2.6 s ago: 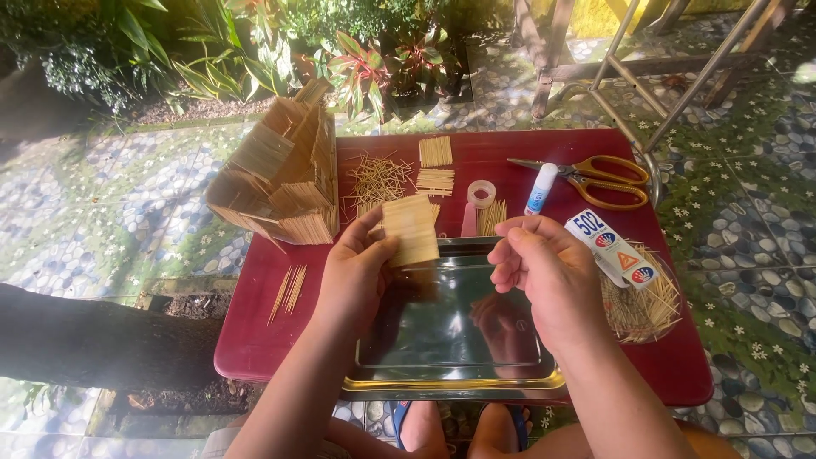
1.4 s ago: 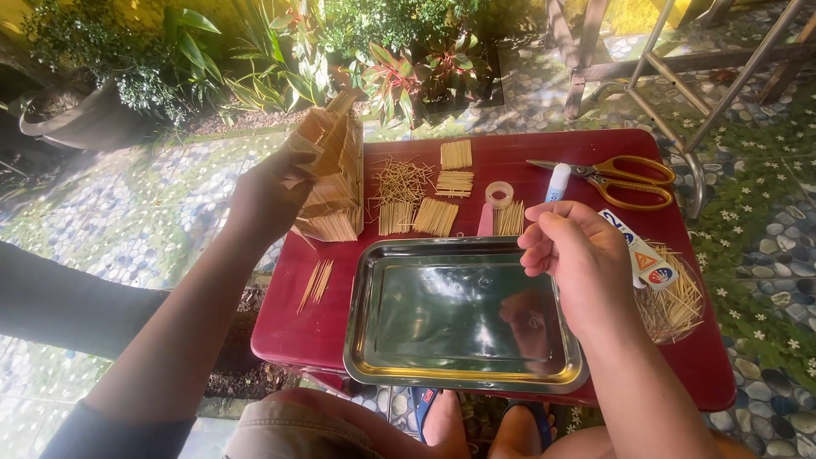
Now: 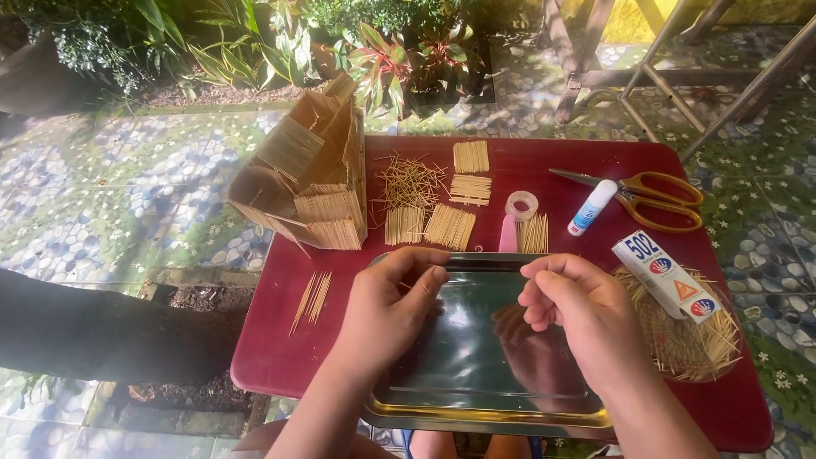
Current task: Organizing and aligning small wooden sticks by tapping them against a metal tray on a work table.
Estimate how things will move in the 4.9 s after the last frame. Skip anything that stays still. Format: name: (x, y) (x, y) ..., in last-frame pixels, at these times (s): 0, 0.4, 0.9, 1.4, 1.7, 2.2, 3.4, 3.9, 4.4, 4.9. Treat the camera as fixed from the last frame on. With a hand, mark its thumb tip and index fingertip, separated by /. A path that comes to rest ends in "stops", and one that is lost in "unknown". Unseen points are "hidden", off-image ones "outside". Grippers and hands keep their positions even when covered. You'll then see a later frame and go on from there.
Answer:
rectangular metal tray: (491, 344) (491, 344) (485, 341) (482, 324) (469, 283) (549, 321) (504, 256) (473, 239) (460, 359) (453, 359)
left hand: (439, 272)/(447, 263) (400, 278)/(402, 271) (382, 297)/(353, 307) (381, 273)/(379, 260) (350, 275)/(373, 226) (383, 321)/(408, 244) (310, 305)/(314, 278) (313, 288)/(325, 230) (343, 299)/(367, 273) (350, 290)/(366, 288)
right hand: (543, 277)/(521, 280) (552, 277)/(533, 274) (603, 291)/(597, 297) (595, 281)/(600, 275) (602, 272)/(588, 283) (562, 445)/(505, 430) outside (478, 404)/(458, 411) (656, 255)/(644, 248) (612, 274)/(602, 277)

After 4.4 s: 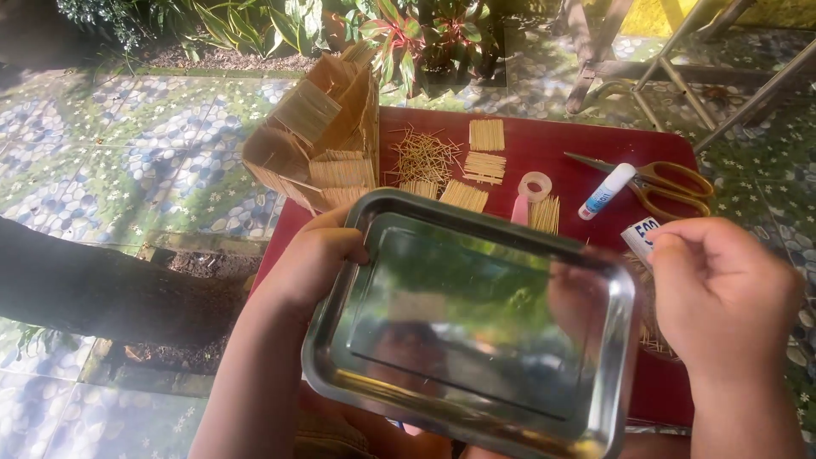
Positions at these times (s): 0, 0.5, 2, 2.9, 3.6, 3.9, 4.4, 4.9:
rectangular metal tray: (469, 326) (460, 329) (487, 324) (491, 326) (501, 326) stops
small bunch of loose toothpicks: hidden hidden (332, 272) (335, 258) (333, 259) (328, 257) (335, 255) (336, 254)
left hand: (360, 260)/(384, 237) (364, 255)/(378, 255) (333, 247)/(320, 238) (366, 268)/(325, 249) (329, 258)/(317, 247) (319, 256)/(314, 238) (320, 264)/(319, 251) (327, 262)/(321, 243)
right hand: (671, 236)/(659, 228) (623, 253)/(612, 256) (611, 262)/(600, 272) (613, 265)/(599, 277) (610, 264)/(599, 276) (606, 267)/(593, 282) stops

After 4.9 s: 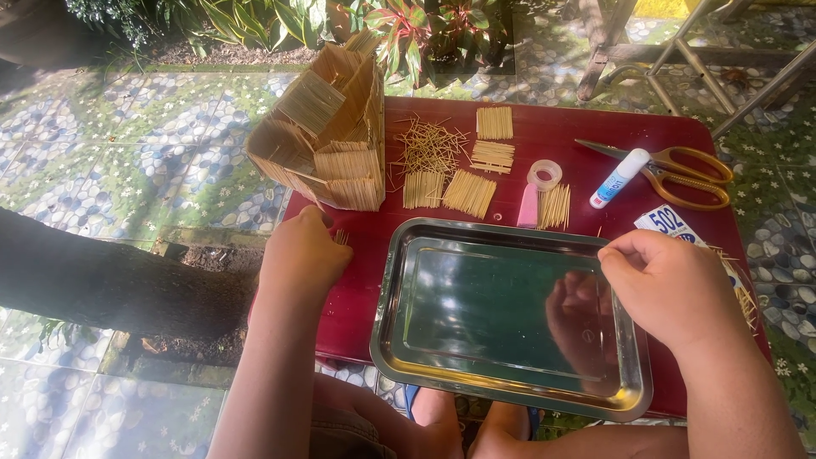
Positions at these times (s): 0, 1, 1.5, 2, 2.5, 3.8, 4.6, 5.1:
small bunch of loose toothpicks: (340, 246) hidden hidden (331, 262) stops
left hand: (332, 254)/(326, 235) (391, 268)/(366, 269) (401, 250)/(379, 252) (454, 231)/(452, 279) (514, 319)/(501, 407) (492, 312)/(550, 359) (476, 304)/(536, 346) (468, 306)/(545, 334)
right hand: (614, 253)/(601, 271) (613, 253)/(600, 270) (609, 257)/(596, 273) (547, 271)/(539, 251) (499, 401)/(437, 309) (467, 377)/(435, 345) (493, 392)/(460, 389) (466, 366)/(437, 346)

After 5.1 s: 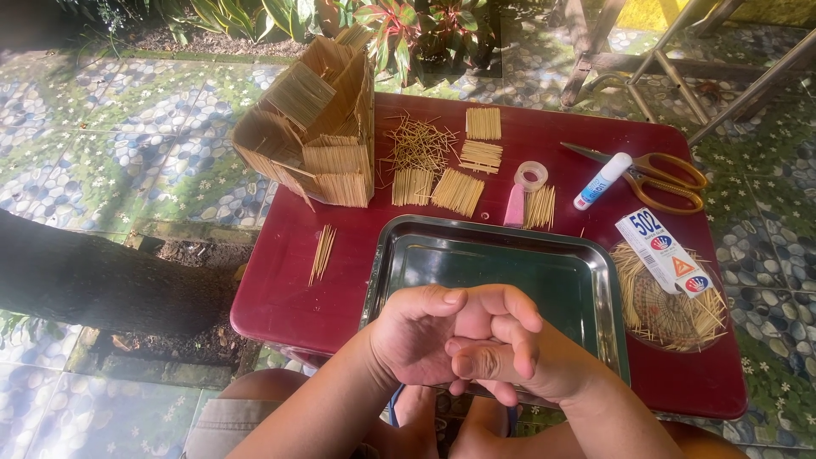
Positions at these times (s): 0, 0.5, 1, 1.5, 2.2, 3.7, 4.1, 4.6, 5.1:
left hand: (458, 297)/(532, 326) (468, 301)/(530, 342) (445, 279)/(503, 314) (458, 283)/(511, 311) (439, 314)/(424, 286) (428, 203)/(436, 181) (421, 198)/(421, 196) (419, 173)/(416, 178) (429, 189)/(424, 188)
right hand: (456, 357)/(426, 338) (449, 351)/(420, 319) (460, 374)/(441, 361) (444, 330)/(430, 294) (514, 318)/(476, 283) (559, 290)/(532, 277) (568, 286)/(542, 275) stops

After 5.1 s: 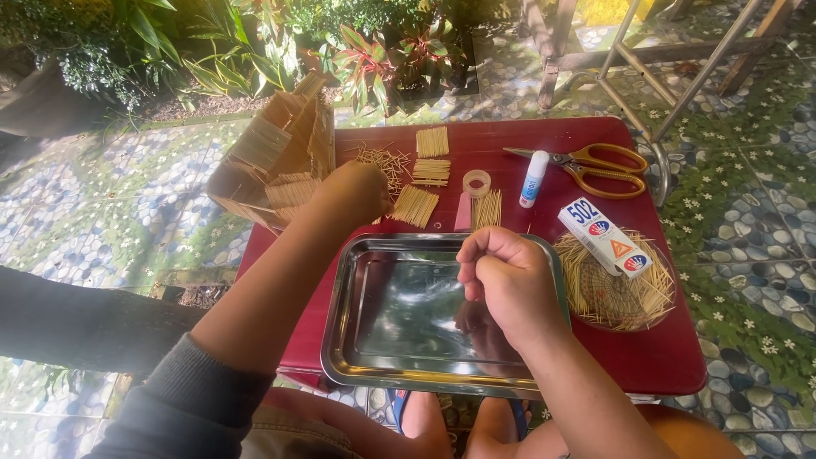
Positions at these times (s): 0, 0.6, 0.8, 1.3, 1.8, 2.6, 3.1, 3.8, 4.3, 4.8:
left hand: (385, 208)/(382, 207) (385, 218)/(381, 222) (393, 203)/(389, 208) (382, 202)/(383, 195) (347, 263)/(357, 247) (344, 256)/(358, 242) (405, 257)/(408, 243) (389, 251)/(398, 238) (405, 260)/(414, 258) (307, 280)/(281, 287)
right hand: (487, 276)/(461, 265) (488, 276)/(462, 264) (487, 274)/(459, 264) (523, 242)/(502, 244) (531, 249)/(533, 243) (530, 248)/(535, 245) (516, 247)/(520, 245) (489, 258)/(488, 256) (483, 262)/(476, 266) (482, 263)/(475, 267)

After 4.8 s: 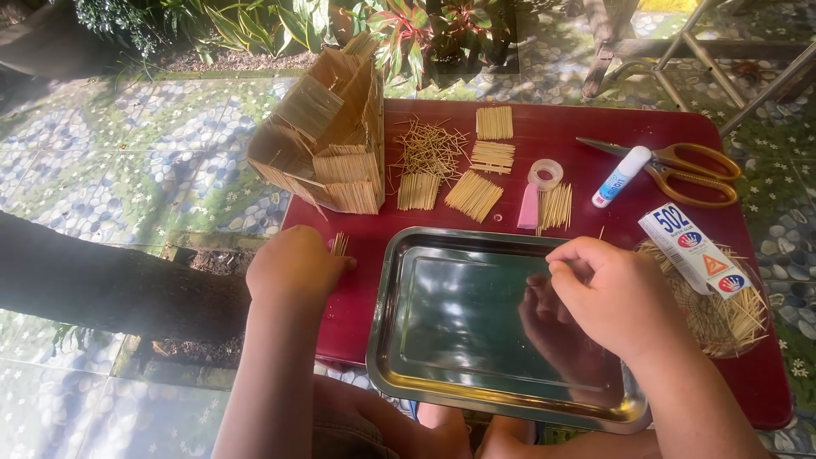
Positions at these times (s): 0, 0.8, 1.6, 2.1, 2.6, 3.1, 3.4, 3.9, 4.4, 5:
small bunch of loose toothpicks: (338, 251) (349, 251) (349, 250) (348, 252) (350, 268) hidden hidden hidden hidden hidden
white 502 glue box: (694, 250) (694, 250) (694, 250) (694, 250) (694, 250) (687, 247) (694, 240) (725, 208) (712, 202) (729, 201)
left hand: (352, 263)/(321, 268) (335, 269)/(327, 271) (331, 265)/(326, 275) (339, 261)/(323, 267) (367, 245)/(347, 262) (394, 222)/(379, 255) (393, 225)/(380, 254) (398, 225)/(382, 254) stops
right hand: (560, 268)/(547, 270) (557, 269)/(543, 272) (559, 270)/(544, 272) (557, 268)/(544, 272) (580, 260)/(572, 257) (679, 264)/(716, 231) (704, 261)/(711, 234) (720, 200)/(782, 176) (700, 191)/(758, 173) (719, 184)/(783, 176)

